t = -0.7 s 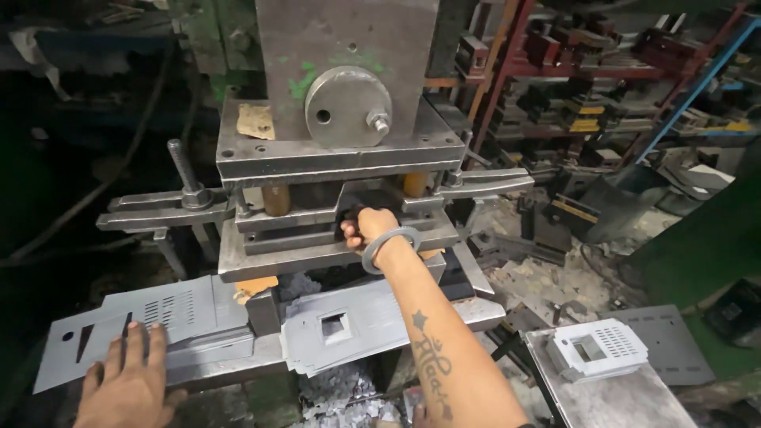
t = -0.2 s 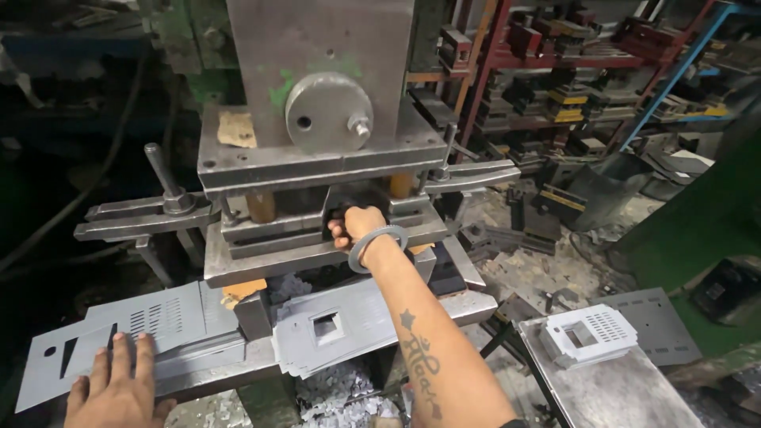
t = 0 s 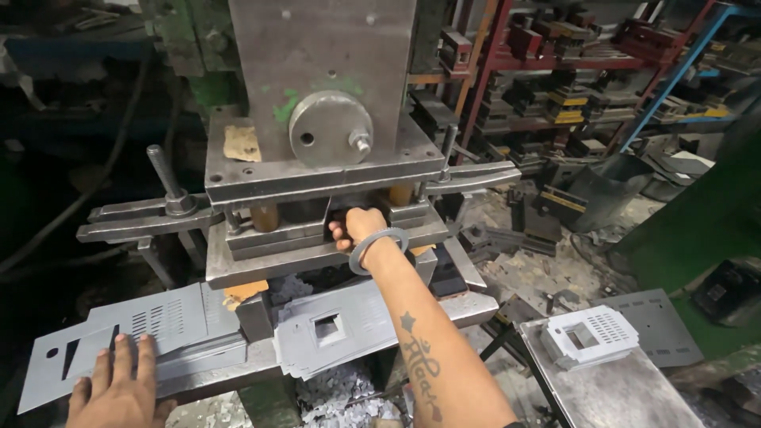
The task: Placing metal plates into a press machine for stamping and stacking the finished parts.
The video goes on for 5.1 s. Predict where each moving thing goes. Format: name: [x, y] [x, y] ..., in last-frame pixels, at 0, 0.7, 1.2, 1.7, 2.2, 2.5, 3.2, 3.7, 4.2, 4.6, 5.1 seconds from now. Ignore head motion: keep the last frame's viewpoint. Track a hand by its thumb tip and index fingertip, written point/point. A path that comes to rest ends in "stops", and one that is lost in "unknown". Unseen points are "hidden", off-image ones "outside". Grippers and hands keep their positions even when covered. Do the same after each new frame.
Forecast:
grey slotted metal plate with window: [326, 227] [352, 304] [343, 323] stops
grey slotted metal plate with window: [118, 341] [122, 358] [249, 366] [341, 249] [315, 233] [337, 241] [334, 230] stops
left hand: [172, 404]/[142, 337] [127, 398]/[138, 350] [231, 406]/[251, 361] [184, 386]/[155, 330] [172, 405]/[144, 344] [174, 406]/[145, 344] stops
right hand: [348, 219]/[337, 220] [385, 326]/[379, 336] [305, 364]/[294, 365] [393, 240]/[386, 244] [352, 224]/[349, 237] [359, 245]/[352, 250] [356, 221]/[348, 217] [345, 218]/[341, 221] [340, 219]/[340, 224] [344, 221]/[340, 222] [351, 225]/[351, 234]

